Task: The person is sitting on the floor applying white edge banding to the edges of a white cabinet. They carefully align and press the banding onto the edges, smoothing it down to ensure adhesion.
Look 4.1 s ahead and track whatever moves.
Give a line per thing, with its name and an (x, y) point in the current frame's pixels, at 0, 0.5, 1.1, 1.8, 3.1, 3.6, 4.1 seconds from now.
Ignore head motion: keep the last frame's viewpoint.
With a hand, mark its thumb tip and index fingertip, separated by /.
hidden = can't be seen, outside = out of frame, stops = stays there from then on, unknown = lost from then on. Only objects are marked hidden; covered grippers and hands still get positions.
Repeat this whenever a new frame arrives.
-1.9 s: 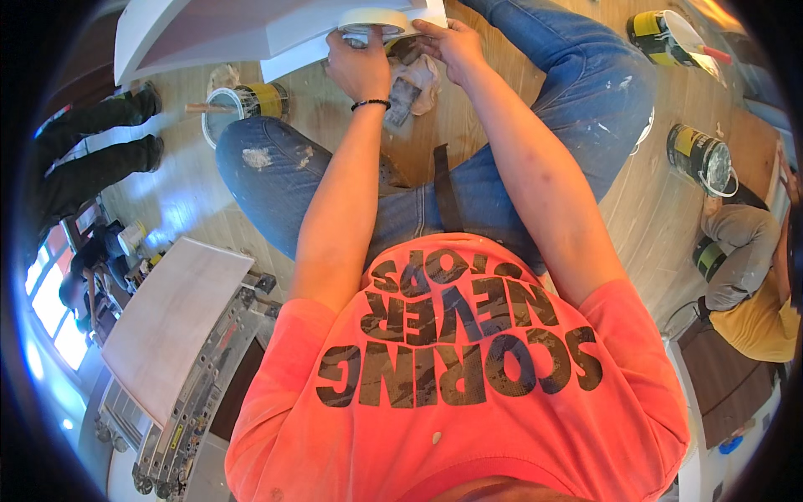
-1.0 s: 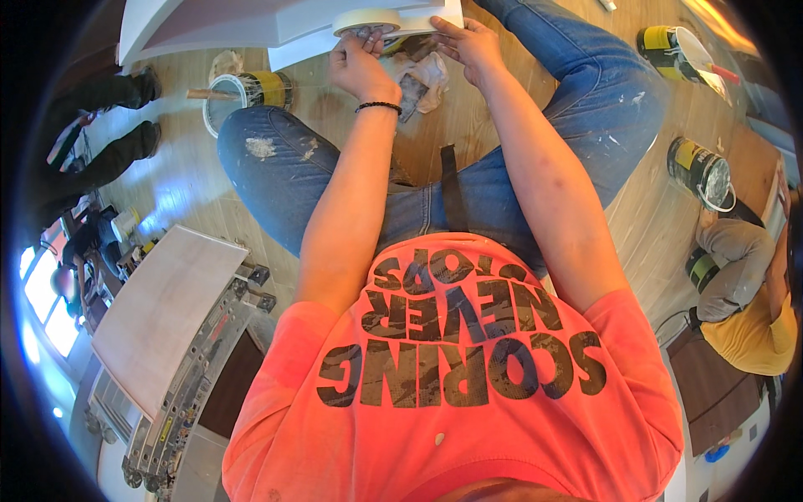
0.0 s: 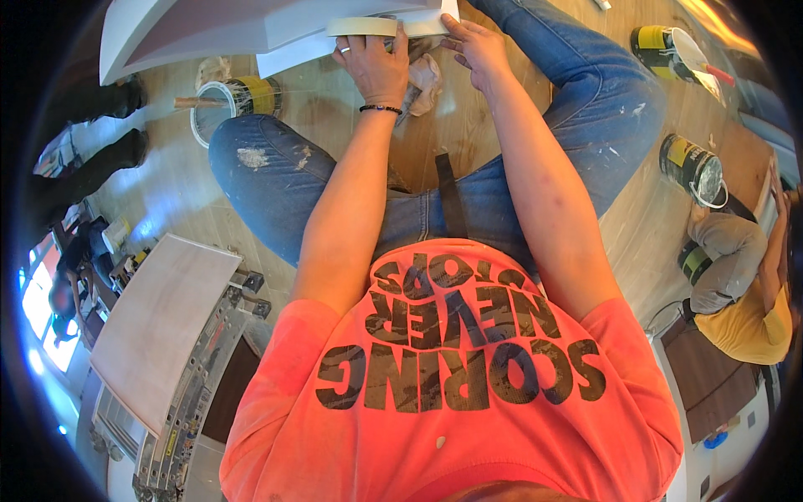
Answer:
roll of cream tape: (363, 26) (363, 24) (363, 23) (368, 21) (310, 41) (311, 39) (308, 45)
left hand: (405, 28)/(383, 21) (402, 31)/(382, 21) (402, 31)/(382, 21) (408, 29)/(386, 20) (289, 49)/(289, 59) (351, 24)/(305, 29) (349, 37)/(328, 38)
right hand: (442, 16)/(444, 23) (441, 17)/(445, 24) (440, 18)/(443, 23) (412, 27)/(432, 30) stops

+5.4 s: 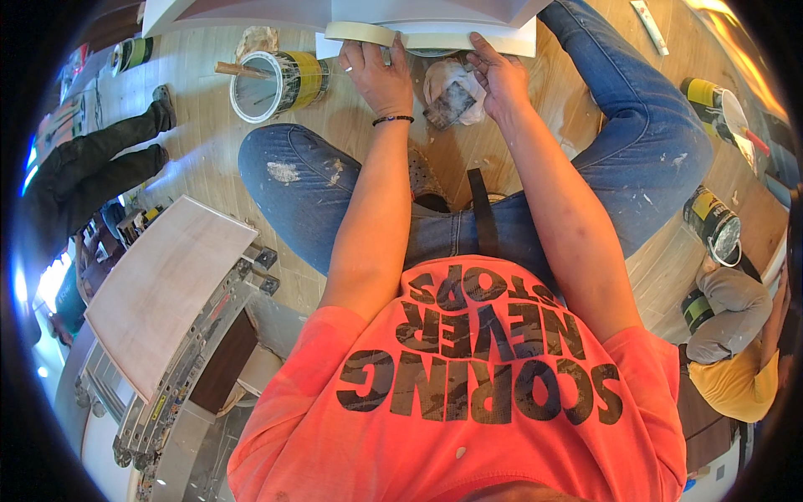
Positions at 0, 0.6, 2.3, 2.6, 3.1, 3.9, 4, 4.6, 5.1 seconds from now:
roll of cream tape: (360, 33) (362, 31) (367, 31) (369, 28) (387, 30) (327, 47) (326, 48) (310, 35) (307, 45)
left hand: (399, 37)/(382, 32) (400, 36)/(381, 30) (405, 40)/(385, 34) (405, 42)/(387, 33) (392, 50)/(375, 45) (306, 59)/(306, 62) (307, 57)/(312, 53) (347, 39)/(320, 41) (339, 45)/(317, 43)
right hand: (472, 37)/(480, 44) (426, 64)/(428, 37) (486, 75)/(502, 47) (430, 51)/(438, 63) (422, 37)/(443, 44) stops

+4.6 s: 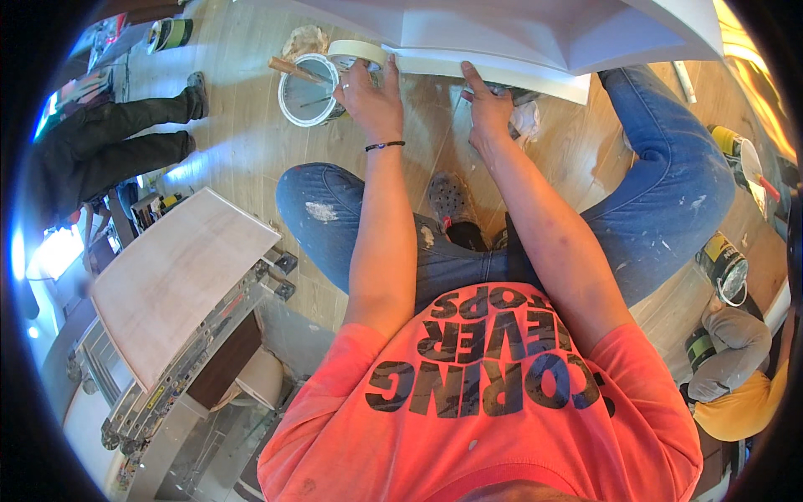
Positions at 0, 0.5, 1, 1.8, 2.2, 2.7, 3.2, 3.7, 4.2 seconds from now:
roll of cream tape: (356, 53) (353, 61) (353, 66) (361, 86) stops
left hand: (393, 62)/(365, 61) (385, 67)/(362, 61) (386, 66)/(370, 65) (398, 77)/(388, 83) stops
right hand: (464, 65)/(483, 70) (462, 66)/(484, 72) (471, 67)/(490, 71) (484, 68)/(507, 77) (483, 67)/(507, 77) (483, 68)/(507, 76) (484, 68)/(506, 77) (485, 66)/(513, 79) (450, 72)/(481, 82)

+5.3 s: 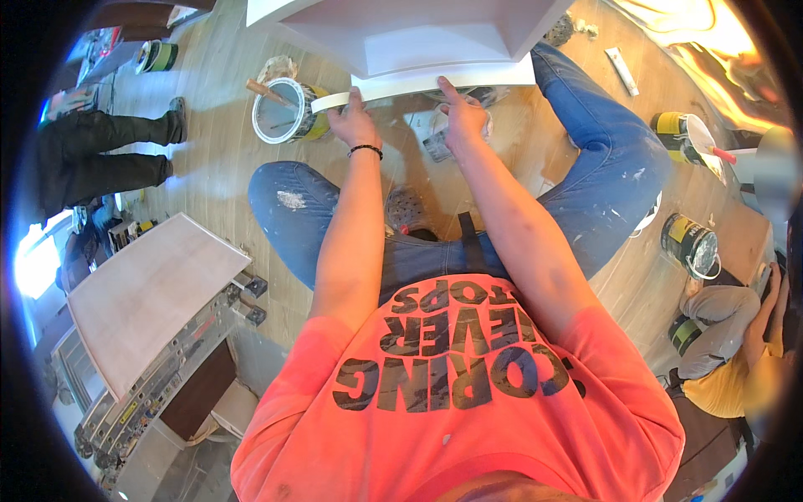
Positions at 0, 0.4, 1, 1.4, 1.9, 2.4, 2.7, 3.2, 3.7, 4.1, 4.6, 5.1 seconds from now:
small dark cutter blade: hidden (650, 208) (660, 214) (651, 205) (625, 198) (507, 173) (452, 156) (333, 162) (347, 124) (350, 110) (352, 106) (354, 105)
left hand: (356, 89)/(344, 95) (340, 90)/(342, 100) (413, 80)/(411, 93) (458, 122)/(435, 120) (561, 184)/(543, 129) (469, 195)/(448, 176) (440, 168)/(454, 159) (341, 170)/(343, 166) (350, 129)/(346, 132) (354, 114)/(349, 114) (358, 109)/(352, 111) (360, 107)/(353, 108)
right hand: (439, 80)/(452, 95) (441, 84)/(438, 94) (655, 209)/(665, 203) (639, 201)/(647, 192) (664, 163)/(672, 157) (498, 176)/(513, 156) (479, 161)/(471, 151) (362, 116)/(369, 109) (368, 90)/(381, 94) (363, 95)/(373, 94) stops

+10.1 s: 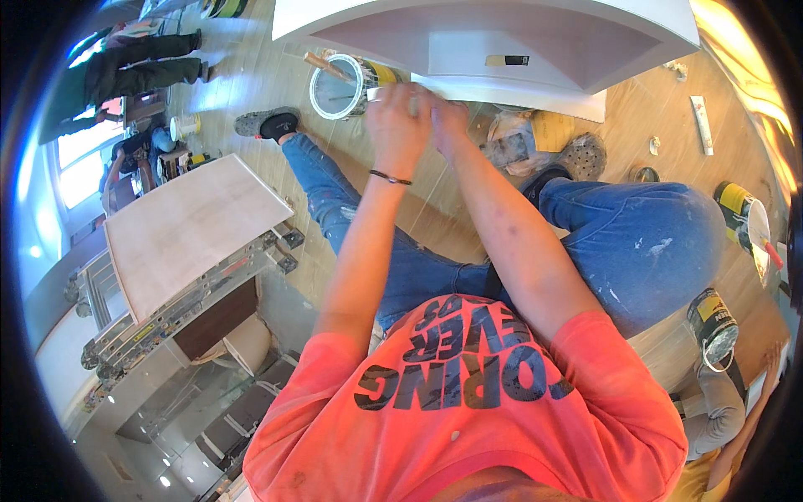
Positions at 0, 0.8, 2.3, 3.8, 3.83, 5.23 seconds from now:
roll of cream tape: (375, 94) hidden (377, 120) hidden hidden (670, 21)
white cabinet: (496, 48) (496, 48) (496, 48) (496, 48) (496, 48) (429, 72)
left hand: (427, 91)/(422, 81) (415, 85)/(406, 82) (391, 117)/(384, 120) (513, 94)/(511, 101) (512, 94)/(509, 100) (398, 69)/(405, 66)

